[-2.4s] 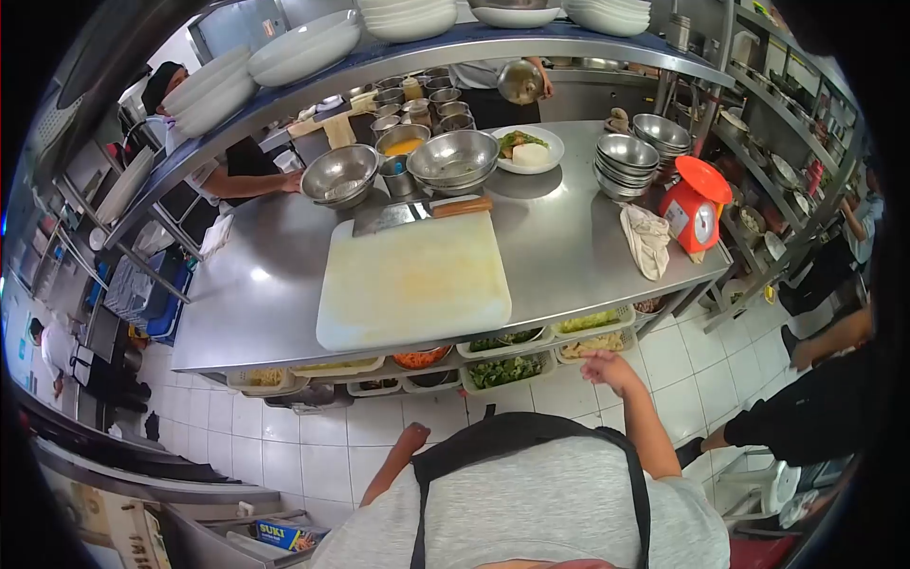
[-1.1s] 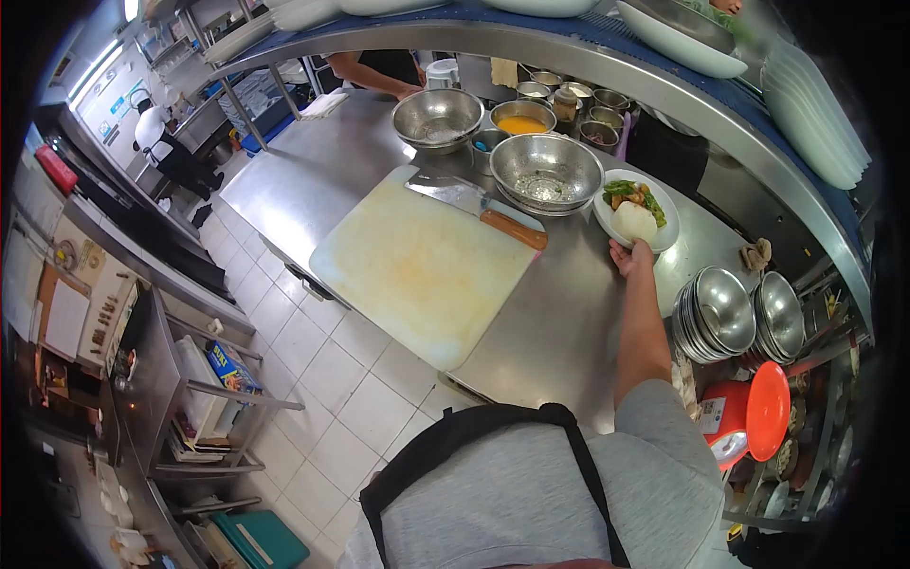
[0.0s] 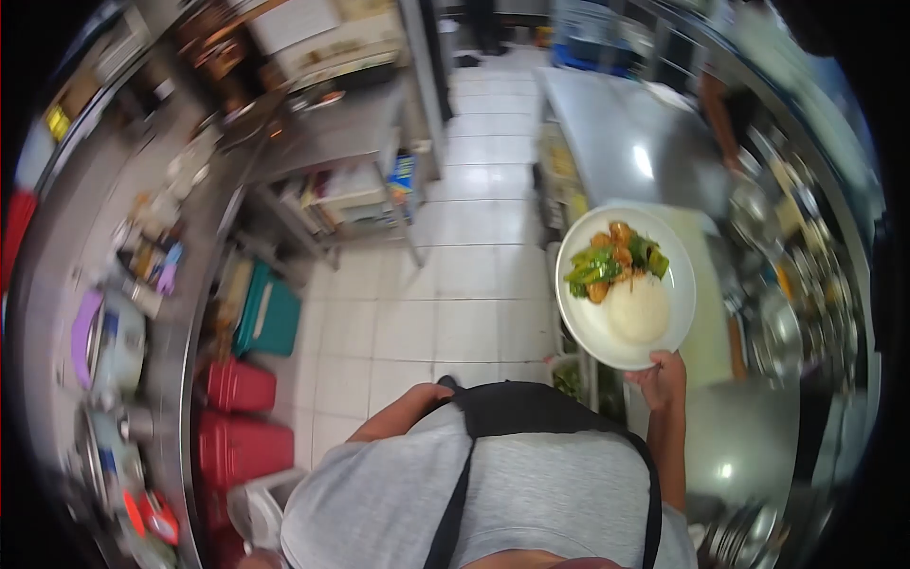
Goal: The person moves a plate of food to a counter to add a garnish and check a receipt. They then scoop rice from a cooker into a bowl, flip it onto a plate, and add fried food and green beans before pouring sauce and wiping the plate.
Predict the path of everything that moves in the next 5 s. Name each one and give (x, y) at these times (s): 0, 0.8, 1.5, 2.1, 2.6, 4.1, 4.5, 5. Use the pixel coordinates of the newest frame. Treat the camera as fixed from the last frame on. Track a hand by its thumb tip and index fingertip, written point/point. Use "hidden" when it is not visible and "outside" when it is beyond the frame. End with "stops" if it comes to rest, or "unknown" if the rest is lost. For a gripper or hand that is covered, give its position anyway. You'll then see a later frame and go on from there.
white plate of rice, fried food and greens: (626, 284) (330, 192) (290, 140) (265, 139) stops
small metal spoon: hidden hidden hidden hidden (314, 86) (284, 99) (267, 110) (258, 105)
left hand: (458, 404)/(453, 410) (289, 300)/(303, 298) (247, 216)/(252, 220) (238, 164)/(242, 166) stops
right hand: (654, 352)/(649, 330) (357, 191)/(359, 191) (295, 143)/(299, 144) (295, 88)/(301, 92) (315, 78)/(316, 81) (291, 88)/(291, 92) (274, 100)/(274, 104) (265, 99)/(265, 102)

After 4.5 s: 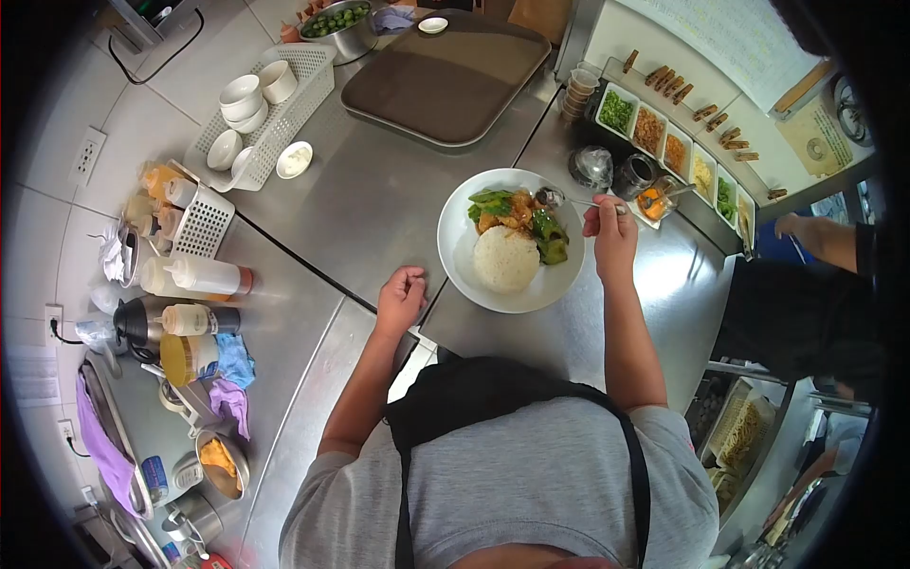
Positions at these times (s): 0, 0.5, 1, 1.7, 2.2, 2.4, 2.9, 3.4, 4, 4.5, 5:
small metal spoon: (566, 199) (568, 193) (670, 170) (658, 177) (597, 197) (557, 209) (555, 200) (667, 186) (661, 199) hidden hidden
right hand: (605, 199)/(594, 200) (606, 214)/(595, 210) (698, 192)/(692, 185) (687, 193)/(682, 186) (639, 202)/(630, 201) (587, 205)/(578, 206) (594, 205)/(585, 202) (695, 189)/(687, 188) (649, 198)/(654, 191) (578, 243)/(582, 238) (575, 246)/(581, 240)

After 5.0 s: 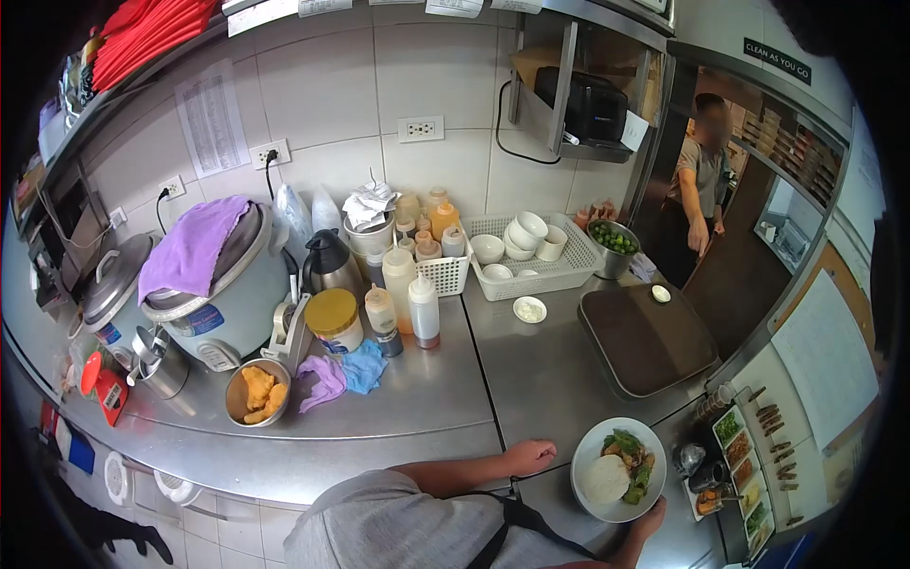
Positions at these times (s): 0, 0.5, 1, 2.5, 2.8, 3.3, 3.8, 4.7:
wooden clothespin: (796, 519) hidden hidden hidden hidden (796, 520) (793, 515) (649, 442)
left hand: (551, 457)/(552, 453) (543, 319)/(545, 317) (368, 1)/(359, 9) (424, 61)/(428, 71) (550, 312)/(549, 322) (586, 448)/(577, 445) (581, 442)/(566, 437) (586, 452)/(584, 447)
right hand: (647, 499)/(653, 497) (646, 502)/(650, 502) (647, 498)/(653, 499) (649, 499)/(652, 502) (651, 502)/(651, 502) (790, 533)/(793, 530) (797, 514)/(799, 513) (670, 432)/(674, 433)

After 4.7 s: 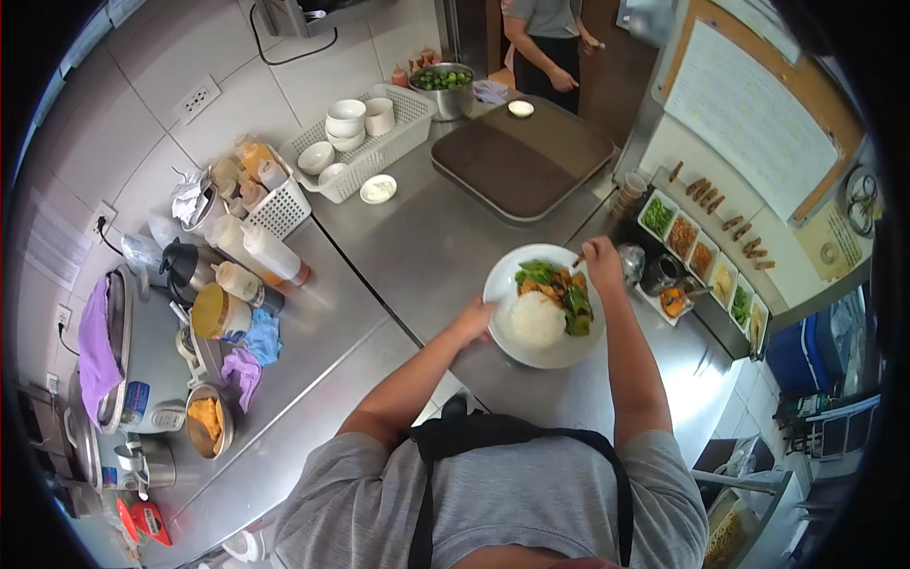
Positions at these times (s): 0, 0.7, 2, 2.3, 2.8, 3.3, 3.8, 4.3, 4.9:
white plate of rice, fried food and greens: (543, 304) (522, 154) stops
wooden clothespin: (577, 260) (509, 118) stops
white paper receipt: hidden hidden (100, 45) (104, 40) (157, 69) (455, 256) (456, 269) stops
left hand: (497, 303)/(497, 298) (496, 163)/(490, 168) unknown
right hand: (584, 245)/(591, 244) (601, 308)/(603, 312) (626, 274)/(631, 270) (611, 243)/(631, 235) (566, 244)/(584, 225) (464, 260)/(481, 250) (477, 281)/(485, 258) (479, 285)/(475, 274) (499, 289)/(487, 281)

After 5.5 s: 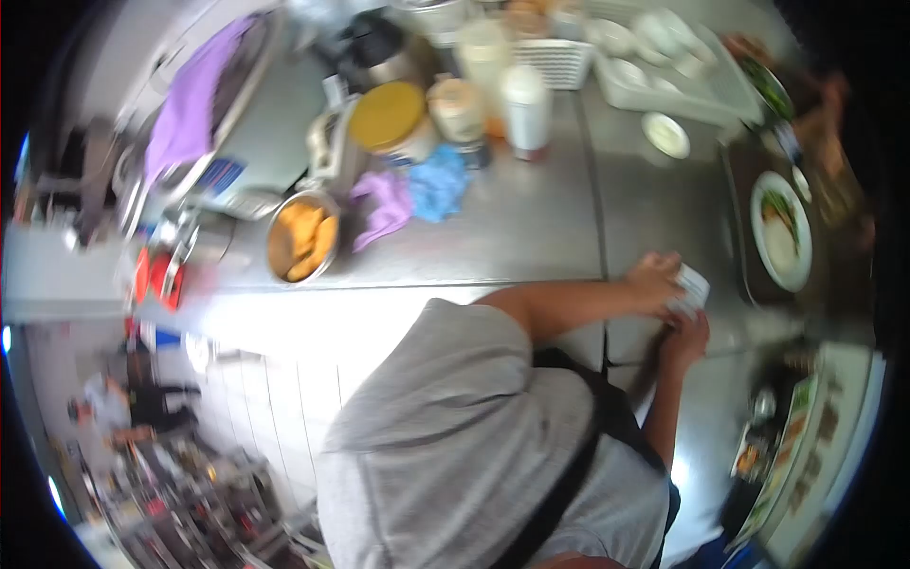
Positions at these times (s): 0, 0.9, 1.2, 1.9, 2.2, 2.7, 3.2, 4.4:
white paper receipt: (690, 290) (700, 296) (805, 97) hidden hidden hidden hidden hidden
left hand: (667, 320)/(682, 293) (671, 312)/(685, 299) (746, 89)/(772, 85) unknown
right hand: (680, 323)/(677, 317) (674, 320)/(687, 319) (673, 333)/(687, 328) (677, 338)/(688, 331) (663, 384)/(673, 377) outside unknown

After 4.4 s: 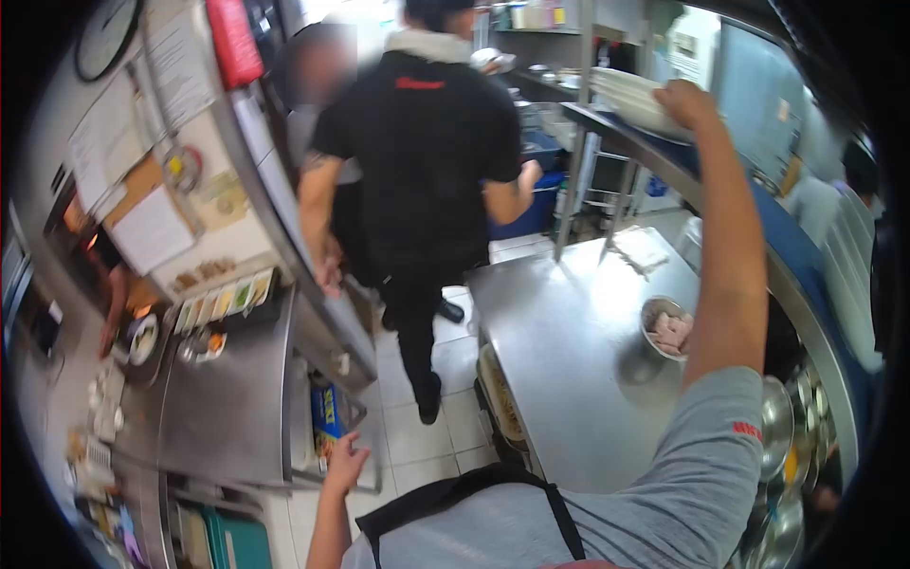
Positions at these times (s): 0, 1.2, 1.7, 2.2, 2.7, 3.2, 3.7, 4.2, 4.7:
empty white plate: (640, 94) (185, 496) outside hidden hidden hidden hidden hidden hidden
left hand: (366, 450)/(357, 437) outside unknown

